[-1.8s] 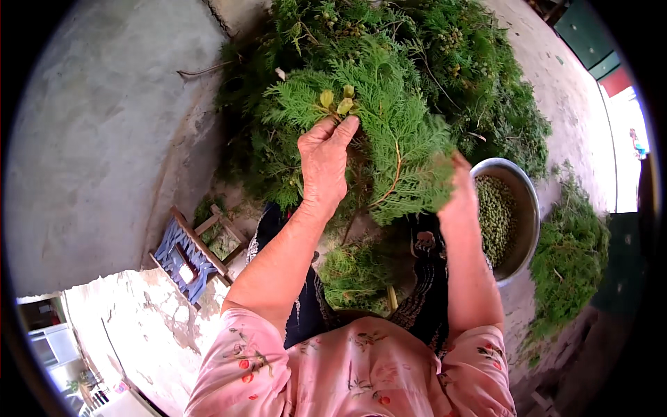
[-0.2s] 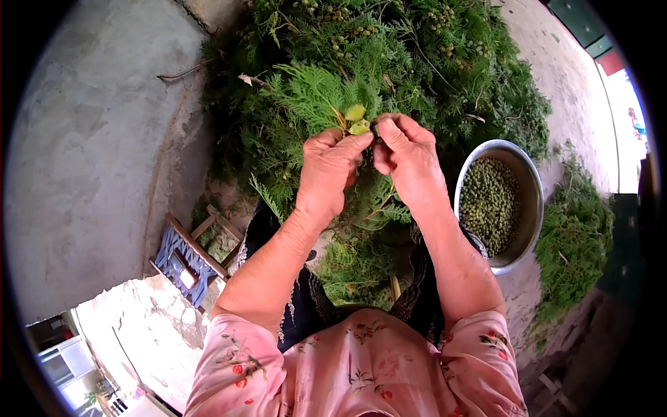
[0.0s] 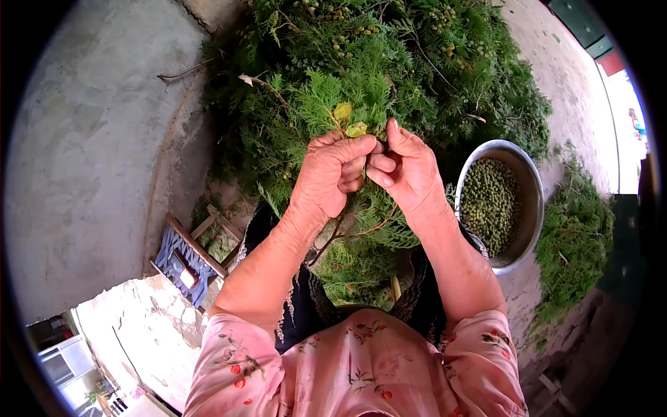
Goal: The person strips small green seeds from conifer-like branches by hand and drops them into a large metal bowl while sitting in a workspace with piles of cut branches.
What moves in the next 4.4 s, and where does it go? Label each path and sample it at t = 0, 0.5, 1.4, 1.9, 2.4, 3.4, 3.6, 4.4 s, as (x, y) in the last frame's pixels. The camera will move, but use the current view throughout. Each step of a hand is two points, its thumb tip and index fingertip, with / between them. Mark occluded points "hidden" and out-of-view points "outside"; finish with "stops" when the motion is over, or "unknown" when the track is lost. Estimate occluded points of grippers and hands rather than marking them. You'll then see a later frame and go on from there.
leafy conifer branch with thin reddish stem: (354, 162) (364, 162) (374, 160) (377, 166) (409, 194) (383, 178) (385, 183) (591, 216)
left hand: (366, 137)/(368, 144) (373, 142)/(367, 154) (374, 135)/(371, 151) (389, 152)/(390, 153) (376, 143)/(361, 150) (333, 118)/(341, 120) (346, 123)/(358, 128) (359, 134)/(363, 136)
right hand: (398, 119)/(391, 136) (381, 137)/(384, 118) (405, 122)/(397, 110) (410, 131)/(404, 134) (519, 145)/(514, 139) (426, 222)/(424, 192) (407, 213)/(399, 198) (607, 242)/(603, 239)

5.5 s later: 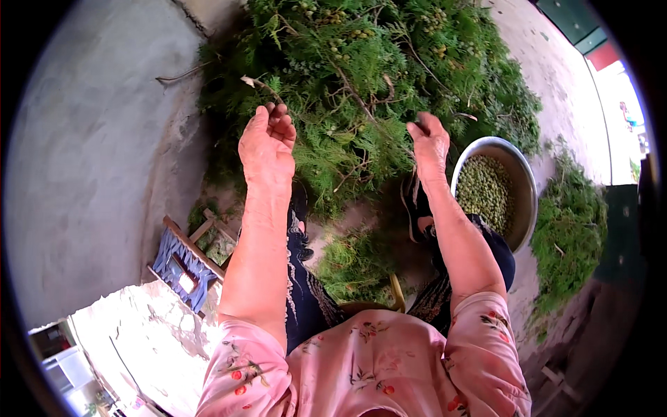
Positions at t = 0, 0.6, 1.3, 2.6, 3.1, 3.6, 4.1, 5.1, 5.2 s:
seed-laden conifer branch with long woody stem: (380, 68) (402, 67) (442, 57) (353, 146) (374, 168) (376, 175) (372, 180) (354, 162) (357, 168)
left hand: (259, 109)/(269, 109) (281, 105)/(289, 104) (337, 108)/(346, 107) (327, 101)/(330, 94) (370, 126)/(373, 119) (386, 141)/(387, 133) (380, 138)/(381, 141) (320, 95)/(336, 94) (325, 98)/(339, 101)
right hand: (407, 125)/(415, 113) (460, 53)/(454, 45) (530, 69)/(522, 58) (369, 189)/(353, 183) (396, 117)/(392, 108) (404, 110)/(389, 125) (382, 124)/(377, 124) (385, 136)/(379, 140) (368, 153)/(367, 154)

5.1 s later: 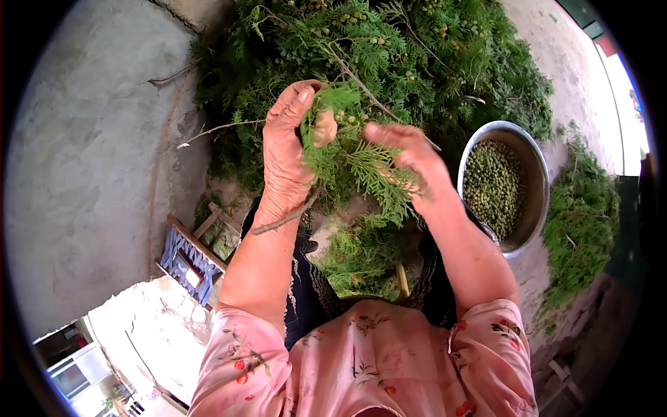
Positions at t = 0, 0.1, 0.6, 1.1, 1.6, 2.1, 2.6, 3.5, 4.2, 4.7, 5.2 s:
seed-laden conifer branch with long woody stem: (346, 156) (350, 162) (317, 150) (343, 133) (346, 121) (331, 124) (348, 131) (351, 137) (340, 140) (334, 142) (337, 146)
left hand: (302, 88)/(321, 86) (306, 91)/(324, 92) (404, 184)/(401, 177) (404, 193)/(390, 177) (323, 106)/(330, 128) (294, 98)/(298, 90) (316, 111)/(327, 95) (338, 115)/(327, 105) (356, 124)/(344, 117) (359, 128)/(358, 128) (364, 137)/(358, 134)
right hand: (379, 127)/(374, 131) (362, 146)/(363, 145) (354, 153)/(340, 159) (374, 110)/(374, 112) (364, 125)/(357, 124) (366, 124)/(364, 126) (374, 114)/(370, 120) (371, 122)/(364, 128) (359, 114)/(357, 105) (400, 87)/(391, 93) (356, 128)/(355, 115)

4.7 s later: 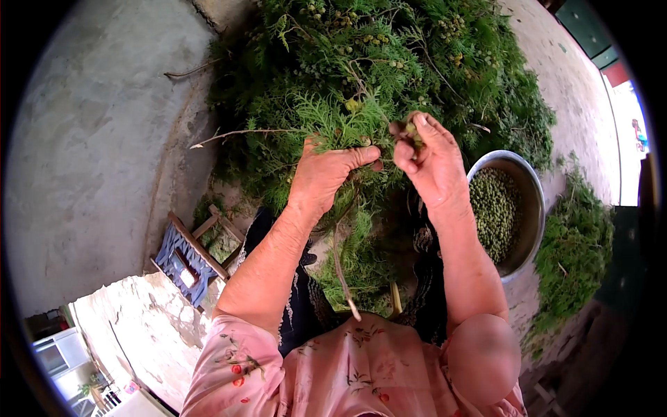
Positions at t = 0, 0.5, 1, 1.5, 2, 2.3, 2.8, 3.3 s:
seed-laden conifer branch with long woody stem: (349, 162) (352, 165) (358, 163) (367, 181) (365, 203) (373, 217) (384, 255) (383, 231)
left hand: (375, 150)/(372, 149) (378, 159)/(372, 156) (385, 167)/(362, 146) (394, 179)/(387, 171) (363, 154)/(371, 165) (351, 170)/(370, 179) (359, 262)/(383, 260) (338, 296)/(336, 278)
right hand: (418, 116)/(409, 120) (372, 151)/(373, 137) (432, 114)/(420, 111) (392, 139)/(390, 142) (535, 171)/(535, 163) (558, 208)/(560, 194) (405, 245)/(400, 227) (401, 259)/(399, 239)

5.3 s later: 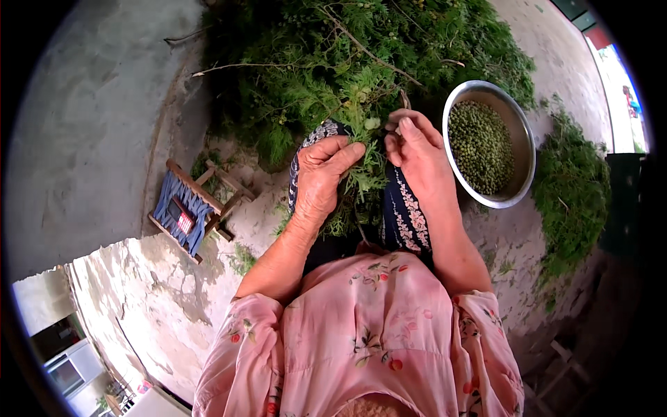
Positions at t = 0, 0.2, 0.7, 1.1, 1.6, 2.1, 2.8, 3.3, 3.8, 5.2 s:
seed-laden conifer branch with long woody stem: (360, 151) (358, 154) (355, 154) (348, 155) (360, 155) (353, 150) (343, 150) (343, 147) (333, 151) (345, 143)
left hand: (359, 149)/(352, 160) (363, 153)/(353, 166) (345, 137)/(337, 159) (324, 131)/(321, 143) (352, 149)/(353, 141) (367, 154)/(362, 145) (350, 139)/(345, 142) (342, 139)/(336, 143) (313, 129)/(302, 127) (353, 120)/(346, 124)
right hand: (410, 118)/(396, 115) (380, 131)/(373, 121) (435, 99)/(428, 102) (377, 161)/(373, 158) (390, 155)/(388, 143) (405, 127)/(404, 119) (409, 115)/(396, 116) (436, 110)/(433, 108) (514, 126)/(517, 114) (359, 117)/(358, 96)

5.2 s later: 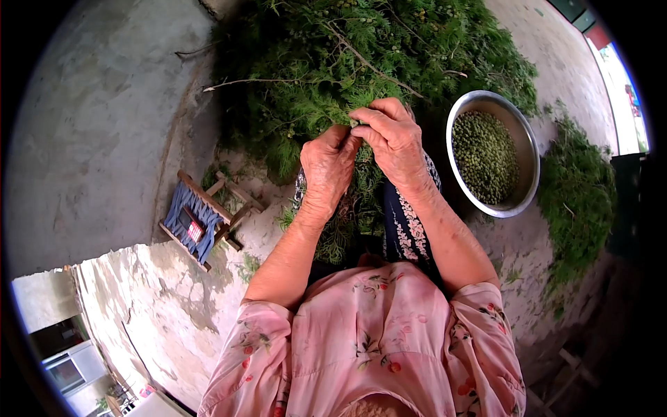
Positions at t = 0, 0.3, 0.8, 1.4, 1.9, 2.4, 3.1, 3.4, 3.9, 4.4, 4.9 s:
left hand: (356, 134)/(350, 138) (361, 138)/(353, 145) (363, 139)/(354, 147) (357, 136)/(350, 129) (357, 137)/(351, 131) (347, 130)/(344, 136) (337, 130)/(329, 139) (348, 137)/(349, 135) (338, 130)/(338, 133) (341, 128)/(343, 127) (348, 131)/(351, 133)
right hand: (360, 131)/(359, 111) (372, 117)/(372, 112) (370, 121)/(371, 112) (385, 117)/(377, 115) (361, 124)/(361, 117) (347, 133)/(353, 125) (354, 126)/(356, 121) (369, 124)/(375, 119) (494, 122)/(490, 119) (533, 140)/(533, 138) (359, 126)/(357, 118)

